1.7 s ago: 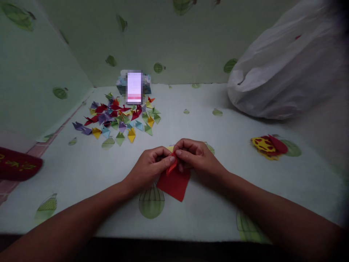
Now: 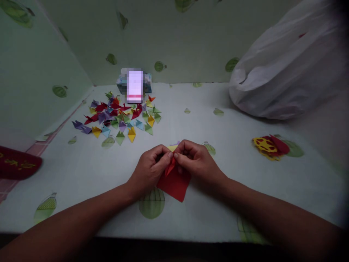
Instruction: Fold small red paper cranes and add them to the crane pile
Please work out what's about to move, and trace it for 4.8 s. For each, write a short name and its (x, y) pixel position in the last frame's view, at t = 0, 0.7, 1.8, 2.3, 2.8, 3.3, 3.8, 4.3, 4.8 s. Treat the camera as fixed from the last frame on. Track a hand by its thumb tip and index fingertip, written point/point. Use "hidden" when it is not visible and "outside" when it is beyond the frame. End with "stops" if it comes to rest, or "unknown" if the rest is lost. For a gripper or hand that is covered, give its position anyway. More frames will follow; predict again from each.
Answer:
partly folded red paper crane: (171, 165) (171, 165) (171, 163) (171, 153) (172, 153) (171, 152) stops
left hand: (173, 153)/(171, 163) (175, 153)/(173, 162) (180, 165)/(175, 164) (175, 154)/(174, 153) (172, 150)/(176, 151) (172, 150)/(175, 150) (171, 150)/(175, 151) (171, 151)/(175, 151) (174, 155)/(173, 151)
right hand: (174, 156)/(179, 159) (175, 154)/(178, 160) (173, 154)/(180, 162) (173, 151)/(178, 154) (172, 151)/(178, 153) (173, 149)/(177, 153) (172, 151)/(176, 155) (173, 153)/(176, 156) (174, 154)/(175, 156)

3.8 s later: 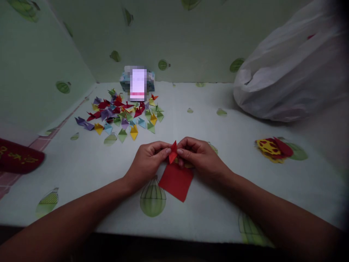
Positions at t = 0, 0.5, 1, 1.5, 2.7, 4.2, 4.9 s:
left hand: (173, 149)/(178, 150) (174, 150)/(177, 150) (177, 154)/(175, 150) (175, 151)/(171, 145) (174, 150)/(170, 136) (173, 145)/(175, 149) (172, 146)/(173, 149)
right hand: (175, 150)/(179, 154) (176, 152)/(179, 155) (177, 153)/(178, 155) (176, 154)/(172, 152) (178, 147)/(182, 152) (176, 148)/(176, 162) (176, 152)/(176, 164)

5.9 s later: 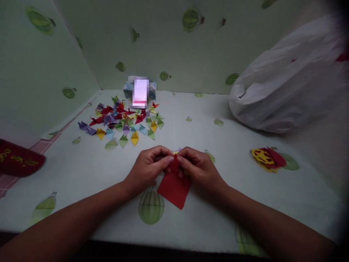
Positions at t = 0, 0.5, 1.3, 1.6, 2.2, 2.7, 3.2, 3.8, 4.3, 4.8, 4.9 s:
left hand: (175, 158)/(174, 160) (175, 159)/(173, 160) (174, 155)/(171, 160) (175, 157)/(173, 160) (176, 158)/(172, 161) (175, 156)/(171, 160) (175, 157)/(171, 161) (177, 163)/(173, 169) (171, 158)/(171, 157) stops
right hand: (176, 158)/(176, 164) (176, 159)/(175, 166) (172, 163)/(174, 170) (174, 162)/(179, 170) (173, 163)/(177, 171) (175, 160)/(176, 171) (176, 160)/(179, 169) (182, 150)/(183, 160) (177, 158)/(177, 162) (181, 160)/(179, 162) (182, 161)/(180, 163)

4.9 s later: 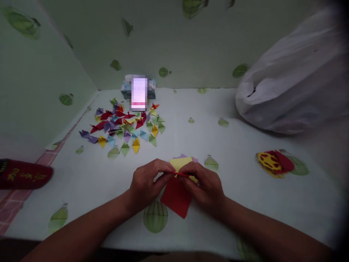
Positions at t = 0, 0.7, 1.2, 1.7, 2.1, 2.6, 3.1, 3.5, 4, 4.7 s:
partly folded red paper crane: (179, 175) (178, 174) (179, 173) (179, 178) (179, 177) (177, 169) (175, 176) (173, 180) (173, 176) (178, 168)
left hand: (172, 173)/(173, 174) (173, 174)/(175, 173) (174, 175)/(176, 175) (172, 176)/(175, 182) (174, 176)/(177, 179) (179, 173)/(177, 175) (178, 171)/(174, 176) (176, 169)/(172, 178) (174, 166)/(173, 170) (177, 171)/(171, 164)
right hand: (184, 175)/(182, 178) (182, 176)/(183, 181) (181, 176)/(182, 181) (184, 177)/(176, 176) (185, 177)/(178, 178) (179, 173)/(181, 180) (176, 176)/(180, 180) (173, 182)/(179, 185) (176, 176)/(179, 180) (181, 170)/(183, 176)

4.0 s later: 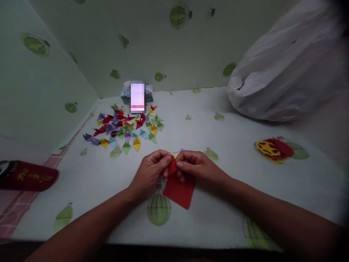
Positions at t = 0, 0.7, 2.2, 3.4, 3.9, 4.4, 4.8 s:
partly folded red paper crane: (173, 165) (177, 158) (174, 160) (174, 161) (174, 163) stops
left hand: (173, 156)/(172, 161) (175, 159)/(170, 154) (174, 162)/(171, 151) (171, 164)/(173, 155) (171, 165)/(173, 158) (172, 163)/(174, 164) (171, 163)/(173, 167)

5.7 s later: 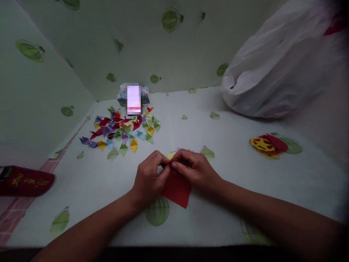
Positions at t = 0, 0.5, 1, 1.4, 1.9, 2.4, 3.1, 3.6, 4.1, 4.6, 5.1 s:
partly folded red paper crane: (171, 164) (170, 164) (170, 165) (172, 165) (172, 158) (177, 160) stops
left hand: (168, 164)/(170, 167) (167, 164)/(170, 167) (167, 164)/(170, 168) (167, 164)/(170, 168) (162, 161)/(164, 165) (168, 165)/(172, 171) (171, 162)/(172, 158) (171, 163)/(171, 158) (171, 164)/(171, 161) (169, 162)/(168, 164) (170, 164)/(171, 168)
right hand: (174, 164)/(175, 168) (174, 164)/(175, 169) (174, 164)/(174, 169) (175, 163)/(174, 168) (178, 160)/(182, 164) (177, 164)/(179, 158) (174, 161)/(176, 165) (173, 160)/(177, 164) (172, 162)/(174, 165) (173, 159)/(179, 163) (179, 162)/(181, 160)

